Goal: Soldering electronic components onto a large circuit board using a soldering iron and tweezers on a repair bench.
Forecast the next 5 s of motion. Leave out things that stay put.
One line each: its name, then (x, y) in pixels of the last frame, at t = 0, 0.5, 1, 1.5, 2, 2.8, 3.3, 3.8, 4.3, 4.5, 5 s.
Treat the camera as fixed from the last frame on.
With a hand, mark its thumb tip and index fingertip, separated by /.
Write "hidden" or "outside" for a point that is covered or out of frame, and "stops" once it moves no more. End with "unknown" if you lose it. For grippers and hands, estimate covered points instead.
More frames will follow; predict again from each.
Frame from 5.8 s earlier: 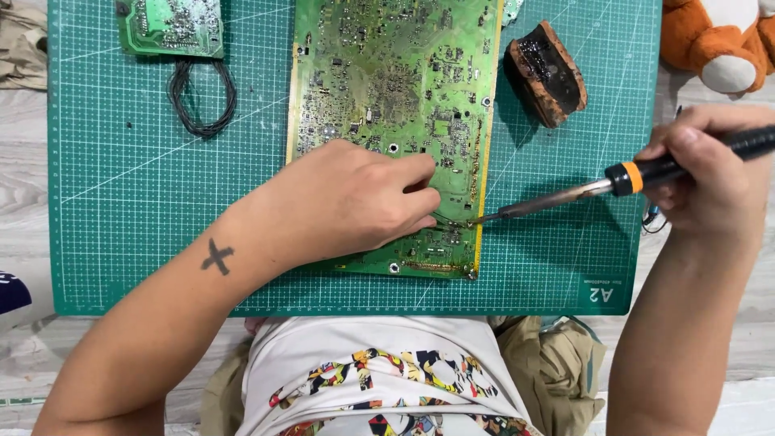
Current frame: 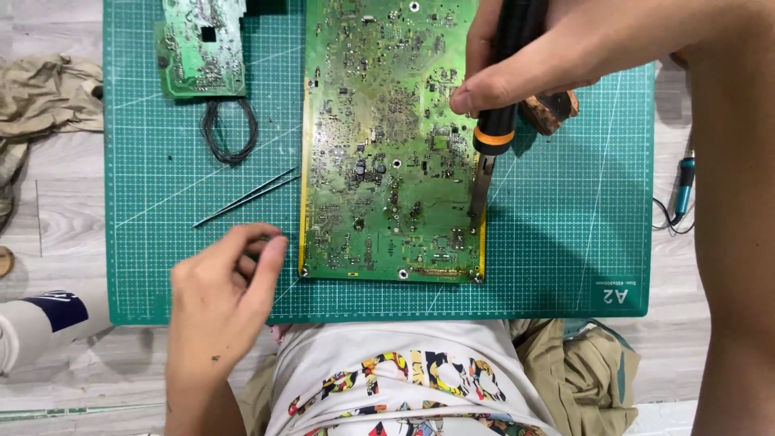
large green circuit board: (394, 133) (397, 135) (389, 129) (379, 121) (415, 116) (407, 121) (415, 121) (416, 115) (397, 125) (399, 132) (391, 137)
black and orange soldering iron: hidden (504, 135) (542, 174) (530, 226) (534, 238) (518, 237) (523, 238) (517, 234) (498, 229) stops
left hand: (280, 241)/(280, 233) (316, 232)/(304, 233) (270, 195)/(269, 193) (261, 191)/(265, 174) (325, 212)/(328, 185) (339, 214)/(329, 204) (342, 201)/(333, 209) (332, 221)/(326, 199) (309, 249)/(298, 197) (311, 253)/(306, 203) (338, 223)/(315, 201)

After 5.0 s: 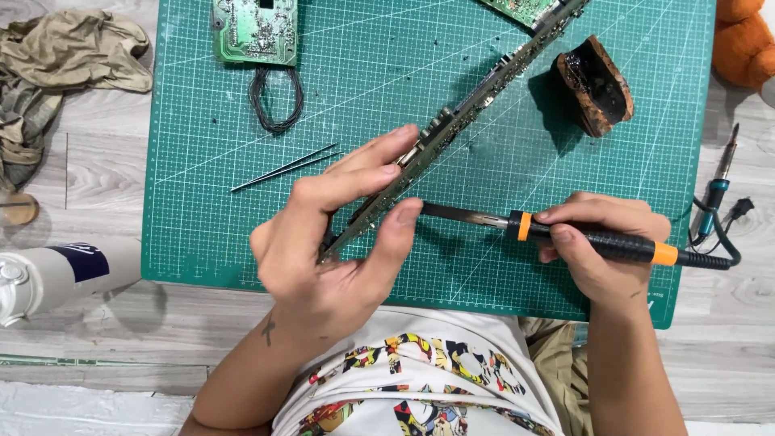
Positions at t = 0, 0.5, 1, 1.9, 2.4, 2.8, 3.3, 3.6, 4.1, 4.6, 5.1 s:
large green circuit board: (460, 119) (468, 121) (481, 123) (476, 134) (456, 134) (441, 131) (418, 131) (427, 128) (427, 128) (413, 132) (396, 137)
black and orange soldering iron: (539, 230) (533, 247) (536, 257) (529, 256) (543, 258) (553, 253) (559, 251) (530, 255) (513, 242) (509, 243) (500, 256)
left hand: (411, 196)/(391, 172) (405, 191)/(394, 189) (393, 222)/(382, 204) (399, 222)/(395, 206) (384, 221)/(378, 203) (366, 238)/(369, 196) (361, 217)/(357, 204) (360, 211)/(356, 199) (369, 214)/(360, 198) (353, 218)/(350, 191) (349, 203)/(331, 177)
right hand: (556, 223)/(544, 218) (541, 256)/(535, 243) (542, 263)/(535, 252) (545, 260)/(538, 254) (562, 255)/(552, 244) (577, 253)/(561, 240) (589, 253)/(569, 239) (555, 253)/(540, 240) (531, 238)/(519, 231) (522, 241)/(519, 237) (509, 266)/(508, 254)

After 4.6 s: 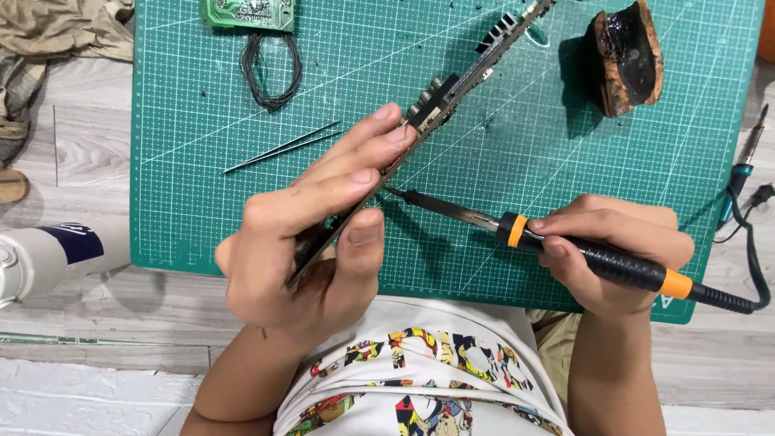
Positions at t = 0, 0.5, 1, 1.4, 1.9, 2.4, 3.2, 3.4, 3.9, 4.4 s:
large green circuit board: (442, 111) (420, 118) (422, 120) (422, 122) (414, 122) (410, 122) (420, 114) stops
black and orange soldering iron: (533, 236) (523, 251) (529, 245) (522, 254) (516, 263) (504, 278) (509, 272) stops
left hand: (365, 218)/(362, 184) (361, 199)/(339, 167) (364, 198)/(349, 145) (365, 195)/(355, 149) (358, 190)/(349, 146) (350, 186)/(346, 152) (348, 186)/(343, 160) stops
right hand: (548, 235)/(543, 230) (533, 262)/(530, 249) (546, 252)/(536, 240) (532, 264)/(527, 252) (523, 276)/(520, 263) (510, 302)/(507, 283) (520, 290)/(518, 274) (522, 288)/(518, 274) stops

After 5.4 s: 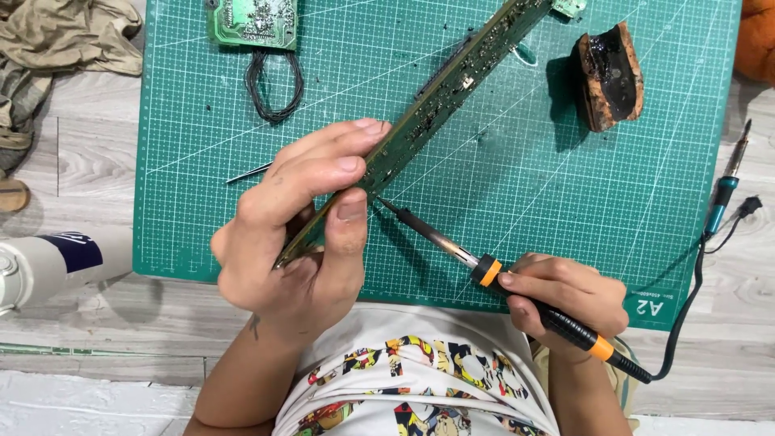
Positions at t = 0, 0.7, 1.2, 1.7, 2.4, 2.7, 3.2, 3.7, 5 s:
black and orange soldering iron: (500, 281) (499, 281) (509, 280) (582, 276) (512, 271) (507, 270) (505, 275) stops
left hand: (350, 192)/(346, 168) (346, 192)/(317, 161) (345, 194)/(322, 164) (338, 195)/(318, 164) (341, 198)/(331, 174) (341, 198)/(336, 174) (343, 200)/(338, 177) (344, 200)/(340, 177) (342, 197)/(331, 173)
right hand: (512, 295)/(506, 285) (511, 293)/(505, 283) (527, 290)/(518, 280) (617, 285)/(594, 268) (537, 270)/(526, 262) (529, 272)/(515, 263) (527, 277)/(513, 271) stops

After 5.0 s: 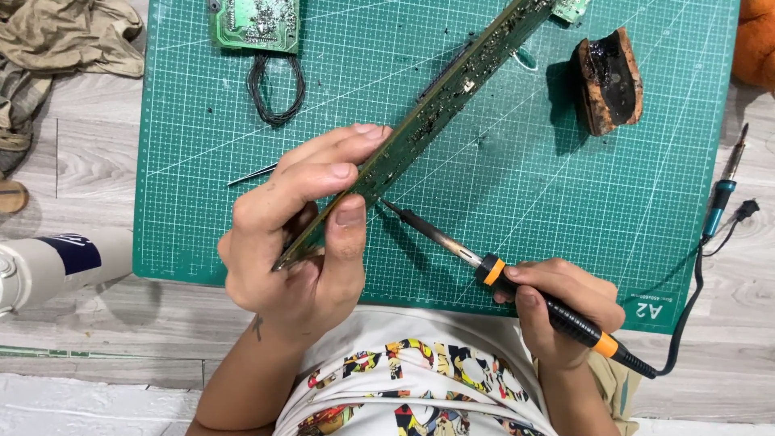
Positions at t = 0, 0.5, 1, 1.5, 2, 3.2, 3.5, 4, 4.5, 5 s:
large green circuit board: (426, 121) (426, 124) (424, 124) (425, 124) (425, 121) (471, 15) (460, 27) (452, 32) (445, 37) (442, 43)
black and orange soldering iron: (505, 279) (505, 278) (505, 279) (504, 280) (504, 280) (520, 286) (515, 279) (506, 271) (503, 270) (500, 274)
left hand: (348, 200)/(338, 176) (347, 204)/(341, 175) (346, 202)/(342, 173) (348, 201)/(338, 171) (344, 200)/(344, 155) (353, 102)/(370, 66) (363, 102)/(379, 74) (377, 109)/(385, 71) (376, 104)/(386, 69) (374, 101)/(388, 69)
right hand: (526, 282)/(512, 275) (527, 281)/(512, 274) (527, 283)/(512, 276) (526, 284)/(511, 276) (524, 284)/(510, 276) (541, 288)/(522, 274) (536, 283)/(520, 270) (521, 279)/(511, 264) (517, 276)/(508, 268) (512, 284)/(505, 274)

